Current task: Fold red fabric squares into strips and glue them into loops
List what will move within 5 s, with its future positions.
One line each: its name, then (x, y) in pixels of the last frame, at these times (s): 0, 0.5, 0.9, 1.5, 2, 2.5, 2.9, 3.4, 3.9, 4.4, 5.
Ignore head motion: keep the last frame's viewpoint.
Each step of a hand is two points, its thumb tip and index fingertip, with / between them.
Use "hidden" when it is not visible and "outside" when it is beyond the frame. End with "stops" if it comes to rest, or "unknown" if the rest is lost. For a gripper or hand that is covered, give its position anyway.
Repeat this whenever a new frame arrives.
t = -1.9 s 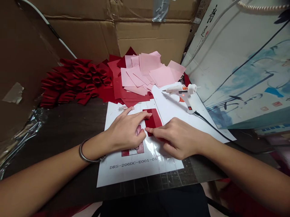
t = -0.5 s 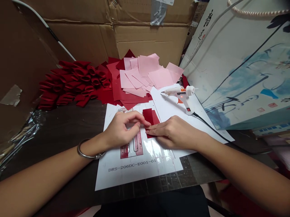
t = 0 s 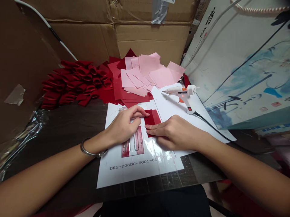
white hot glue gun: (181, 93) (181, 93) (181, 93) (181, 93) (181, 93) (184, 88) (186, 85) (179, 98) (177, 99) stops
left hand: (139, 118)/(146, 116) (142, 120)/(148, 112) (146, 124)/(152, 124) (150, 128)/(151, 125) (150, 131)/(151, 121) stops
right hand: (160, 136)/(150, 137) (159, 139)/(149, 139) (159, 139)/(149, 139) (161, 130)/(152, 131) (200, 83)/(216, 76) unknown

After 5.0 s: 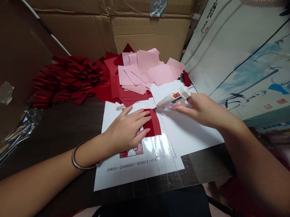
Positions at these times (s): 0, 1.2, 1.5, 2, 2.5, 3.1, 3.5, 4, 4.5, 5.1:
white hot glue gun: (175, 98) (177, 101) (182, 98) (180, 111) (180, 112) (180, 111) (179, 109) (178, 106) (177, 107) (185, 90)
right hand: (171, 108)/(177, 109) (173, 112)/(186, 113) (178, 110)/(175, 105) (181, 124)/(182, 122) (181, 124)/(182, 123) (180, 123)/(182, 121) (179, 122)/(175, 119) (177, 118)/(178, 115) (176, 117)/(180, 115) (179, 101)/(185, 104)

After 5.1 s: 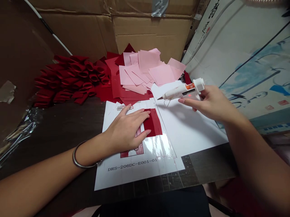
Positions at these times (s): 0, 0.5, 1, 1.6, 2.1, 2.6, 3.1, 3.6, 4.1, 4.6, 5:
left hand: (148, 131)/(150, 117) (148, 131)/(150, 118) (149, 131)/(150, 118) (149, 131)/(151, 119) (150, 131)/(150, 120) (149, 132)/(149, 122) (147, 127)/(145, 119) (143, 124)/(143, 120) (144, 124)/(142, 120) (144, 124)/(144, 118) (143, 124)/(148, 116)
right hand: (180, 101)/(186, 105) (178, 104)/(186, 105) (179, 94)/(170, 105) (160, 114)/(163, 125) (157, 123)/(151, 118) (156, 125)/(148, 120) (154, 127)/(146, 121) (151, 128)/(145, 120) stops

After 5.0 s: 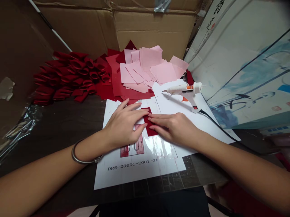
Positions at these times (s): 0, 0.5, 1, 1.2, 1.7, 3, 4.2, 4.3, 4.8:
dark red fabric piece: (150, 122) (150, 122) (150, 122) (150, 122) (150, 122) (146, 113) (145, 123) stops
left hand: (144, 123)/(149, 115) (144, 123)/(150, 116) (145, 124)/(150, 117) (145, 124)/(150, 116) (145, 125)/(150, 117) (149, 113)/(146, 118) (147, 111)/(148, 115) stops
right hand: (153, 127)/(147, 120) (156, 127)/(148, 122) (164, 136)/(150, 133) (165, 140)/(150, 135) (165, 137)/(151, 134) (149, 128)/(152, 127) (146, 138)/(154, 139) (146, 139)/(155, 139) (148, 139)/(153, 139)

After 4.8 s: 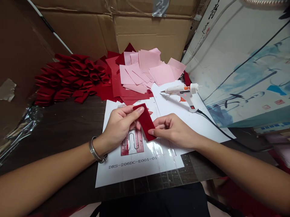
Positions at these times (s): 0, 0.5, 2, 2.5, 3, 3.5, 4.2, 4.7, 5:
dark red fabric piece: (145, 122) (147, 121) (146, 113) (148, 118) (149, 118) (150, 117) (147, 114) (144, 111) (142, 111)
white hot glue gun: (184, 92) (184, 92) (184, 92) (184, 92) (184, 92) (184, 92) (184, 92) (186, 87) (190, 106)
left hand: (146, 109)/(149, 113) (151, 116)/(150, 120) (146, 114)/(144, 119) (150, 119)/(143, 126) (150, 117)/(143, 125) (151, 117)/(146, 124) (148, 114)/(144, 122) (146, 112)/(144, 119) (146, 112)/(143, 118)
right hand: (148, 137)/(152, 137) (147, 135)/(150, 136) (153, 124)/(157, 130) (148, 130)/(155, 123) (153, 120)/(155, 123) (154, 118)/(156, 122) (181, 101)/(205, 113) (180, 94)/(181, 96) (181, 116)/(183, 115)

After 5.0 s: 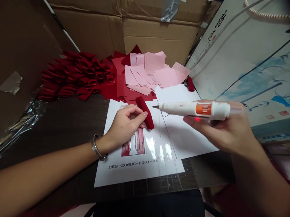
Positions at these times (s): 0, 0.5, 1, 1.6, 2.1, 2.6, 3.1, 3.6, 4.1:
white hot glue gun: (197, 110) (182, 116) (179, 119) (182, 121) (181, 124) (182, 125) (189, 120) (192, 93) (193, 92)
left hand: (150, 113)/(146, 119) (150, 115)/(147, 120) (151, 115)/(147, 121) (151, 115)/(148, 121) (150, 114)/(149, 120) (150, 114)/(148, 120) (148, 111)/(144, 118) (143, 109)/(142, 108) (148, 108)/(149, 105)
right hand: (185, 120)/(187, 119) (178, 124)/(179, 126) (180, 126)/(179, 126) (182, 127)/(178, 124) (184, 130)/(177, 126) (186, 131)/(178, 125) (184, 128)/(183, 125) (183, 98)/(183, 98) (185, 96)/(184, 96)

